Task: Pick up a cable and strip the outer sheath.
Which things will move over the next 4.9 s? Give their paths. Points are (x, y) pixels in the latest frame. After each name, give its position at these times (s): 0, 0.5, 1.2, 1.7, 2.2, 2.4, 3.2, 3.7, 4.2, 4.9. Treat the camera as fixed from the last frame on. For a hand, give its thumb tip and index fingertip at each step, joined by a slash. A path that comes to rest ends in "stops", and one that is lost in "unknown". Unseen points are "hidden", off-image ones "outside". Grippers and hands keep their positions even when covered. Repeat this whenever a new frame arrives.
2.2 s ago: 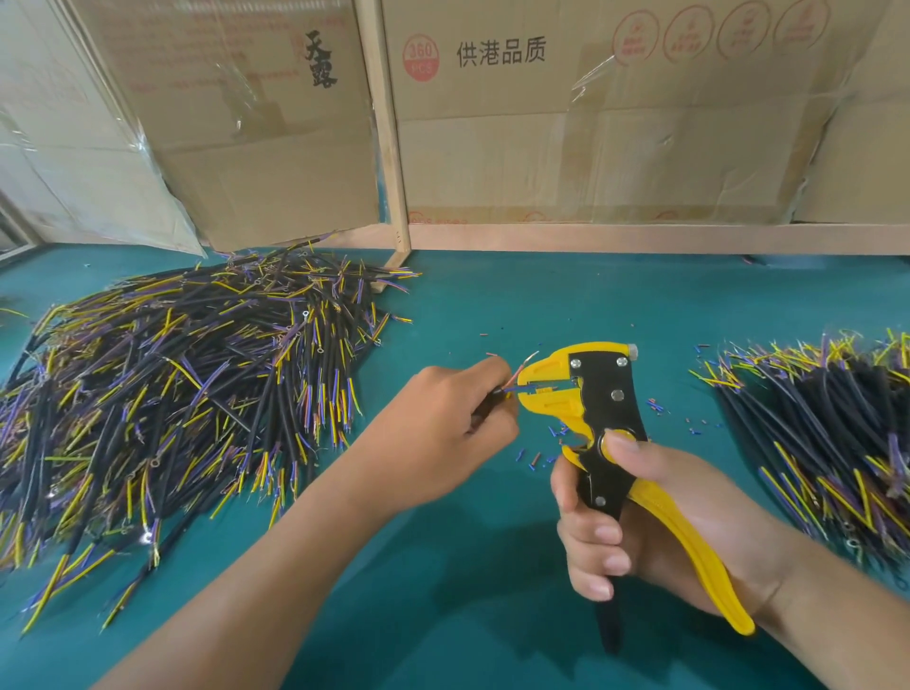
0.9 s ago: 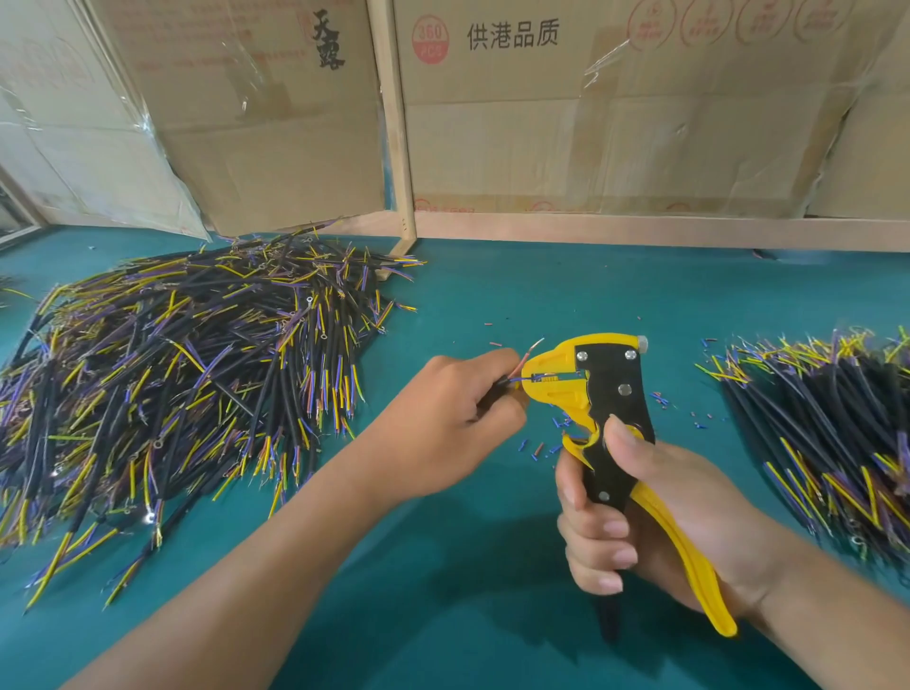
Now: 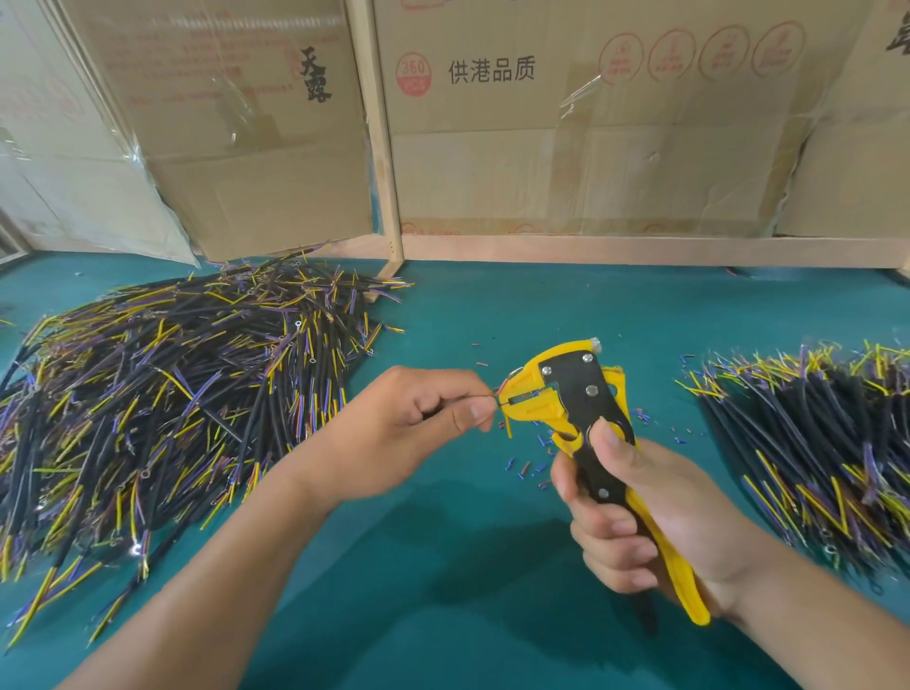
yellow and black wire stripper: (604, 441) (598, 443) (613, 423) (597, 437) (587, 449) (588, 451) (592, 455) (593, 454) (597, 456) (605, 442)
black cable with coloured wires: (452, 405) (445, 403) (430, 373) (440, 379) (457, 390) (460, 393) (477, 402) (477, 404) (482, 402) (470, 397)
left hand: (489, 400)/(484, 430) (459, 392)/(458, 429) (454, 371)/(472, 366) (470, 377)/(483, 365) (485, 382)/(496, 374) (487, 390)/(497, 379) (504, 402)/(502, 382) (505, 404)/(505, 376) (507, 406)/(505, 384) (494, 398)/(491, 401)
right hand: (601, 431)/(563, 501) (598, 453)/(574, 505) (574, 444)/(537, 430) (558, 465)/(523, 458) (553, 479)/(510, 467) (553, 483)/(507, 472) (556, 456)/(532, 496) (560, 455)/(537, 494) (551, 452)/(562, 501) (566, 439)/(584, 496)

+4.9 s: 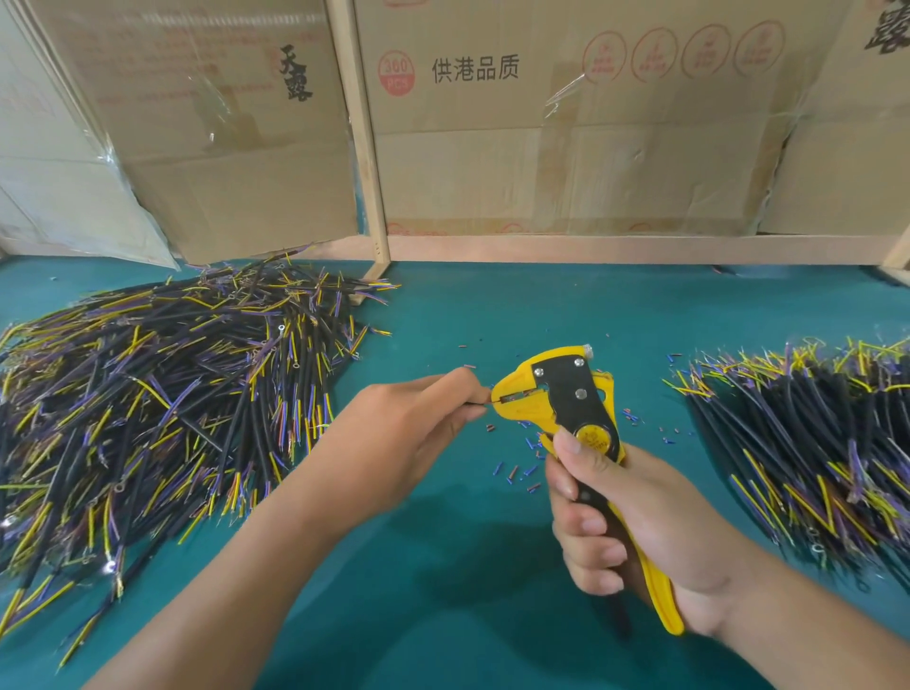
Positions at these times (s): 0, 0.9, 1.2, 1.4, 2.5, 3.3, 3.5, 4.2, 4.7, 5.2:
yellow and black wire stripper: (591, 447) (598, 435) (593, 436) (591, 436) (572, 443) stops
black cable with coloured wires: (455, 403) (407, 367) (403, 361) (402, 352) hidden hidden hidden hidden hidden hidden
black cable with coloured wires: hidden hidden hidden hidden hidden hidden hidden (270, 341) (396, 339) (416, 356)
left hand: (479, 403)/(476, 406) (442, 356)/(430, 348) (436, 351)/(426, 350) (423, 344)/(421, 341) (316, 387)/(303, 370) (273, 372)/(263, 372) (274, 379)/(272, 386) (277, 362)/(267, 378) (396, 354)/(384, 351) (406, 370)/(419, 349)
right hand: (552, 445)/(571, 502) (555, 434)/(547, 460) (555, 433)/(544, 461) (552, 430)/(542, 460) (536, 425)/(536, 461) stops

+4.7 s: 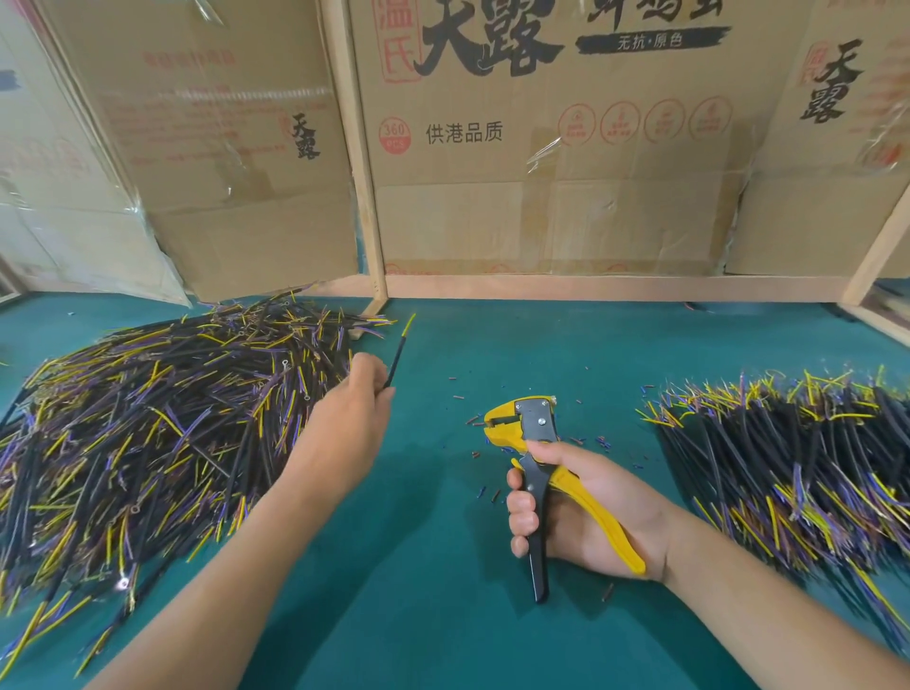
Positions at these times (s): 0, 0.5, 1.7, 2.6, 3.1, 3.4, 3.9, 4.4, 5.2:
black cable with coloured wires: (390, 373) (408, 388) (397, 392) (406, 403) (413, 409) (417, 407) (427, 416) (425, 431) (415, 425)
left hand: (389, 386)/(379, 384) (399, 402)/(410, 382) (374, 397)/(395, 373) (412, 401)/(390, 422) (424, 408)/(430, 408) (438, 400)/(444, 398) (446, 420)/(459, 409) (466, 431)/(453, 429) (453, 403)/(441, 435)

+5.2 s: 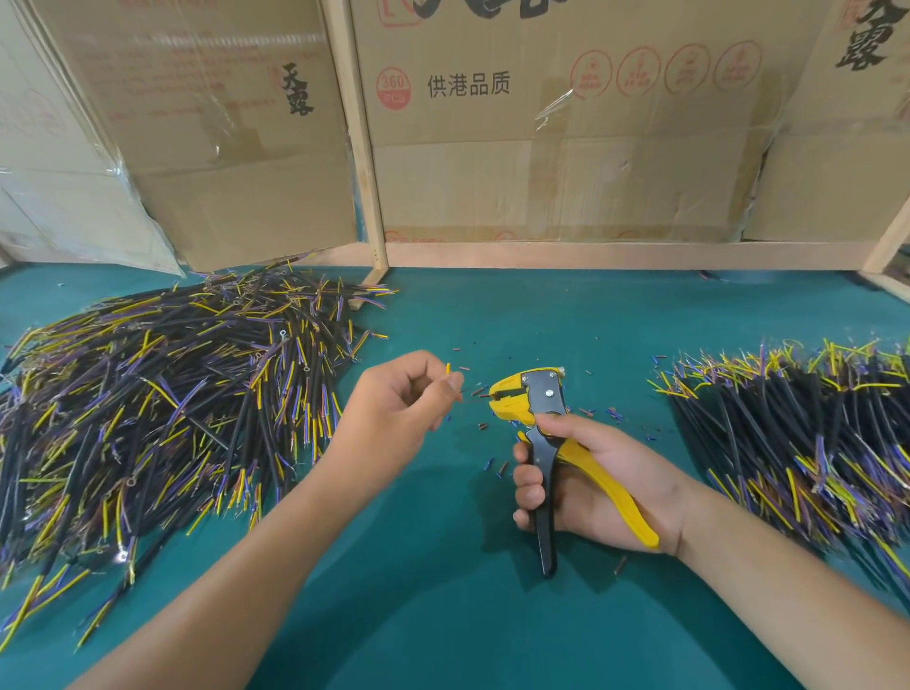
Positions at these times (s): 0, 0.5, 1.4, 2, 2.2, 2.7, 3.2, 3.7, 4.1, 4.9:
yellow and black wire stripper: (547, 442) (547, 437) (532, 450) (539, 445) (544, 437) (572, 425) (539, 452) (539, 453) stops
black cable with coloured wires: (421, 396) (413, 400) (429, 410) (436, 415) (438, 414) (434, 428) (436, 416) (430, 418) (435, 406) (444, 401)
left hand: (461, 372)/(448, 405) (427, 373)/(430, 395) (444, 383)/(443, 391) (447, 385)/(452, 402) (448, 381)/(449, 402) (450, 381)/(444, 403) (445, 387)/(451, 405) (443, 391)/(438, 422) (449, 398)/(448, 408) (458, 388)/(456, 397)
right hand: (522, 423)/(519, 460) (518, 434)/(511, 466) (493, 466)/(487, 488) (494, 449)/(501, 488) (501, 431)/(515, 475) (531, 415)/(515, 438) (505, 460)/(476, 483) (506, 463)/(477, 482) (505, 470)/(475, 495) (506, 473)/(477, 494)

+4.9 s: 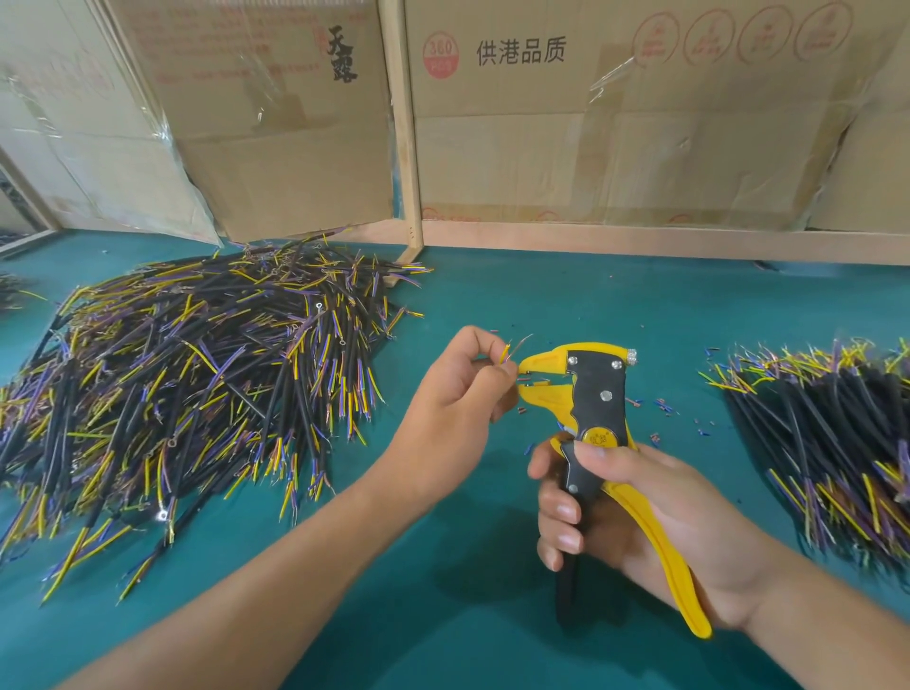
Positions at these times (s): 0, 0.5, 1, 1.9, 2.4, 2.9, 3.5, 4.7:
yellow and black wire stripper: (599, 445) (603, 446) (619, 438) (615, 407) (614, 424) (613, 441) (608, 409) (608, 412)
black cable with coloured wires: (492, 378) (498, 377) (503, 384) (465, 356) (659, 411) hidden hidden hidden
left hand: (508, 366)/(505, 375) (508, 372)/(518, 374) (514, 355)/(514, 377) (481, 331)/(490, 329) (665, 372)/(663, 374) (685, 328)/(662, 334) (299, 307)/(293, 320) (366, 347)/(355, 357)
right hand: (566, 456)/(526, 477) (565, 452)/(531, 479) (580, 423)/(548, 471) (596, 377)/(545, 393) unknown

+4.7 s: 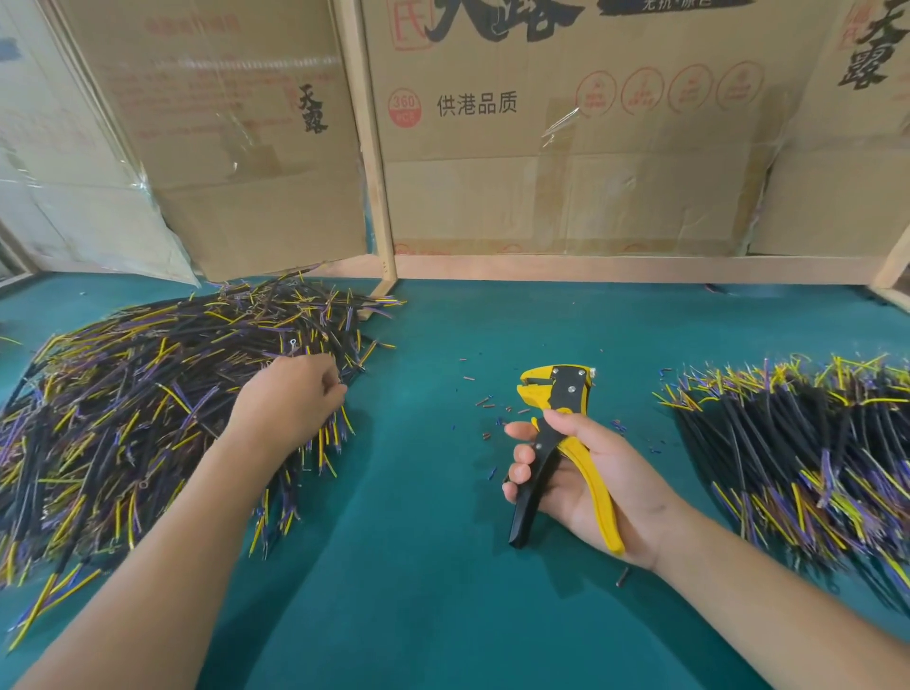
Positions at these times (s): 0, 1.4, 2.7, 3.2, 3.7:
black cable with coloured wires: hidden (344, 319) (431, 395) (416, 393) (479, 369)
left hand: (337, 381)/(326, 391) (344, 327)/(332, 346) (427, 403)/(430, 384) (451, 380)/(416, 400) (428, 417)/(500, 365)

